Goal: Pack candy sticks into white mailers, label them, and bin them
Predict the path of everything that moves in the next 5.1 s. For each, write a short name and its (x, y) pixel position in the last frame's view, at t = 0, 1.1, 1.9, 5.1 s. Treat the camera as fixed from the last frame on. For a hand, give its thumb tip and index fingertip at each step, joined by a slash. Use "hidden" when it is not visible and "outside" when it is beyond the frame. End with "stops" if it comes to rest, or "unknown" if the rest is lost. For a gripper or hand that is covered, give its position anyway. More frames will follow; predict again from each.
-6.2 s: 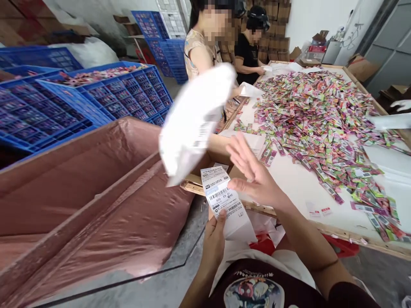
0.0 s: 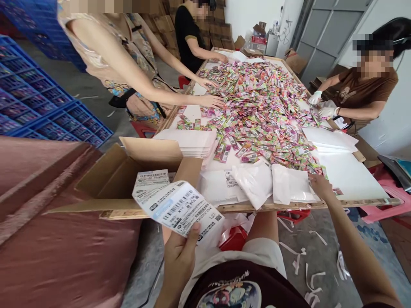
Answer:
strip of shipping labels: (180, 208) (179, 214) (185, 206) (159, 210)
single shipping label: hidden (272, 169) (250, 177) hidden
left hand: (199, 221)/(199, 210) (181, 213)/(186, 207) (214, 235)/(210, 226) unknown
right hand: (308, 171)/(310, 175) (262, 157)/(263, 158) (221, 215)/(213, 213) (153, 125)/(158, 125)

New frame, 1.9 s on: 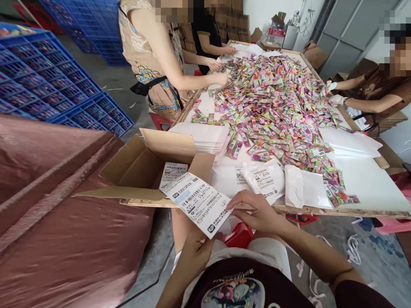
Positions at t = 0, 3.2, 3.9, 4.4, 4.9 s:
strip of shipping labels: (196, 201) (171, 201) stops
white padded mailer: hidden hidden (206, 122) (266, 224) (262, 225)
right hand: (232, 215)/(224, 212) (169, 118)/(174, 118) (246, 134)/(241, 131) (270, 214)/(269, 221) (273, 167)/(275, 160)

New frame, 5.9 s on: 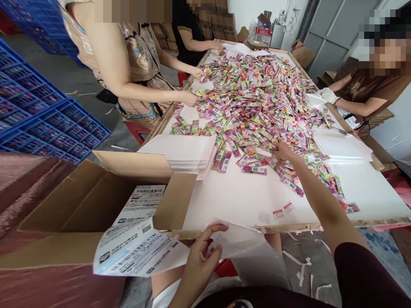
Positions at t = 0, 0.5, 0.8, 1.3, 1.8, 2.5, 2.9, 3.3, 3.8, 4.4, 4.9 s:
white padded mailer: (250, 252) (252, 253) (249, 252) (248, 249) (250, 254) (254, 255) (254, 258) (252, 257) (250, 261) (242, 258) (233, 265)
bunch of candy sticks: (273, 150) (258, 146) (250, 144) (258, 154) (279, 157) (281, 195) (316, 191) (272, 178) (251, 176) (223, 163) (238, 168)
left hand: (220, 246)/(225, 232) (222, 247)/(227, 232) (220, 249)/(225, 231) (219, 246)/(224, 231) (222, 243)/(228, 232) (226, 244)/(231, 233) (227, 246)/(232, 235) (228, 249)/(233, 236) (218, 251)/(223, 238) (212, 253)/(220, 232) (206, 264)/(215, 232)

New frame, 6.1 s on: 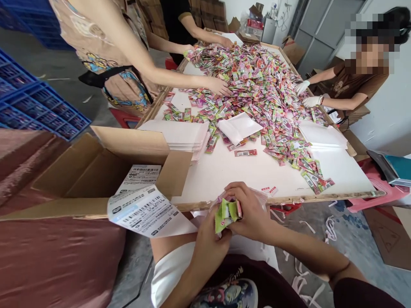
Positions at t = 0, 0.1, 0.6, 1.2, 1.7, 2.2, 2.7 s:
white padded mailer: (252, 231) (251, 232) (242, 226) (225, 226) (227, 224) (221, 223) (224, 220)
bunch of candy sticks: (227, 214) (230, 217) (233, 210) (223, 210) (229, 211) (214, 219) (222, 222)
white padded mailer: (240, 127) (240, 127) (240, 127) (240, 127) (240, 127) (233, 127) (238, 112)
left hand: (230, 226)/(232, 200) (229, 226)/(229, 197) (227, 223)/(225, 191) (217, 219)/(214, 191) (221, 222)/(218, 190) (201, 227)/(206, 201) (204, 227)/(216, 202)
right hand: (227, 219)/(224, 204) (228, 221)/(226, 206) (229, 213)/(228, 199) (233, 216)/(223, 205) (239, 242)/(229, 202) (248, 134)/(242, 125) (250, 127)/(248, 119)

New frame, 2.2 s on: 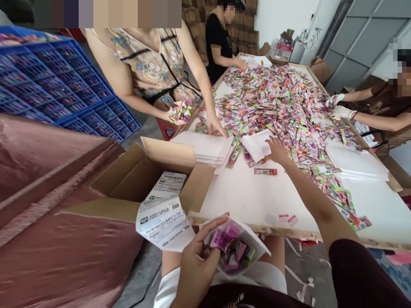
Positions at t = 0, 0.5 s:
bunch of candy sticks: (231, 246) (239, 251)
white padded mailer: (258, 145) (265, 131)
left hand: (217, 252)/(225, 223) (220, 252)/(234, 225)
right hand: (272, 152)/(267, 143) (275, 147)/(274, 138)

